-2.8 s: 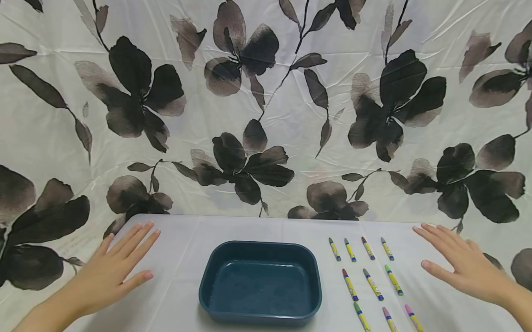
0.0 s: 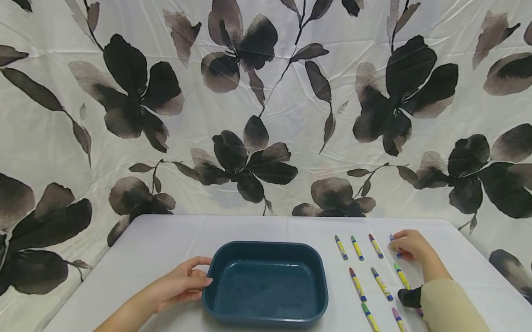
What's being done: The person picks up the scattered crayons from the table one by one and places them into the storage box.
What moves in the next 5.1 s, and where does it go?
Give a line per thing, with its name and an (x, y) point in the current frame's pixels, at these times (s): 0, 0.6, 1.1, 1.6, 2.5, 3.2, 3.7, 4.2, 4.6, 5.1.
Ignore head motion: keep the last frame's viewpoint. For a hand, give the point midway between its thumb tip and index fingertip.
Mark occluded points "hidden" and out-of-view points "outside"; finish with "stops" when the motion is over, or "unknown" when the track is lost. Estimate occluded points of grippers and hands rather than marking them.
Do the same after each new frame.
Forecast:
gray-blue crayon: (396, 246) (396, 245) (392, 235) (379, 224) (346, 233) (326, 240) (305, 252) (286, 261) (271, 272) (258, 287)
right hand: (384, 240) (386, 242) (383, 231) (369, 220) (335, 227) (315, 234) (296, 246) (277, 256) (262, 267) (251, 281)

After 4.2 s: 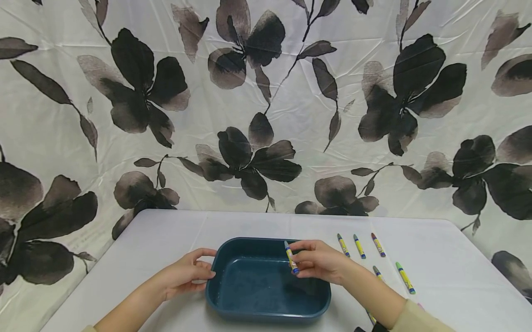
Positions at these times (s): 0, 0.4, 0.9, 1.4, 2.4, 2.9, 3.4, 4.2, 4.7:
gray-blue crayon: (291, 257) (275, 269) (262, 283) (261, 283) (226, 291) stops
right hand: (281, 252) (266, 263) (254, 277) (253, 280) (262, 260) (271, 249) (283, 242) (310, 240) (323, 239)

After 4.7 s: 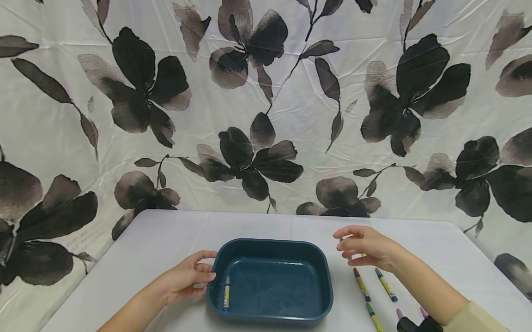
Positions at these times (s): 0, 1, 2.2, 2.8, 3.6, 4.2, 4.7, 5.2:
right hand: (325, 241) (348, 236) (370, 232) (373, 234) (373, 238) (370, 242) stops

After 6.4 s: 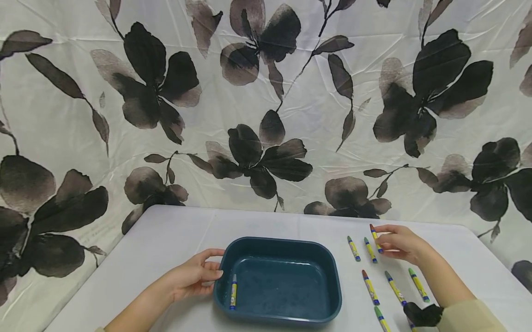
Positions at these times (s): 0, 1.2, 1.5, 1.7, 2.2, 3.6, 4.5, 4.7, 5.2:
red-brown crayon: (376, 238) (351, 241) (342, 243) (335, 246) (316, 255) (283, 283) (267, 291) stops
right hand: (365, 235) (338, 235) (329, 238) (323, 241) (305, 248) (272, 277) (270, 268) (277, 257) (306, 235)

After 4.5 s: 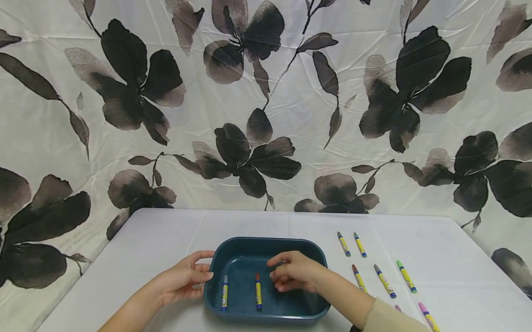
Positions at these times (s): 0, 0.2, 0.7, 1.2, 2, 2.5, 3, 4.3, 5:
right hand: (261, 268) (267, 257) (296, 233) (321, 219) (343, 212) (350, 222) (352, 230) (348, 241) (351, 239)

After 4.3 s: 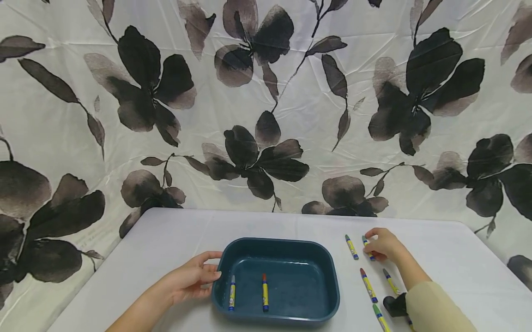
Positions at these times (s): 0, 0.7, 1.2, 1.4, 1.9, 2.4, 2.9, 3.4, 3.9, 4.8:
teal crayon: (368, 248) (369, 247) (368, 246) (368, 246) (364, 242) (348, 240) (326, 244) (307, 250) (291, 265) (279, 286)
right hand: (356, 244) (359, 242) (357, 240) (358, 239) (353, 236) (337, 234) (315, 235) (295, 242) (281, 256) (268, 277)

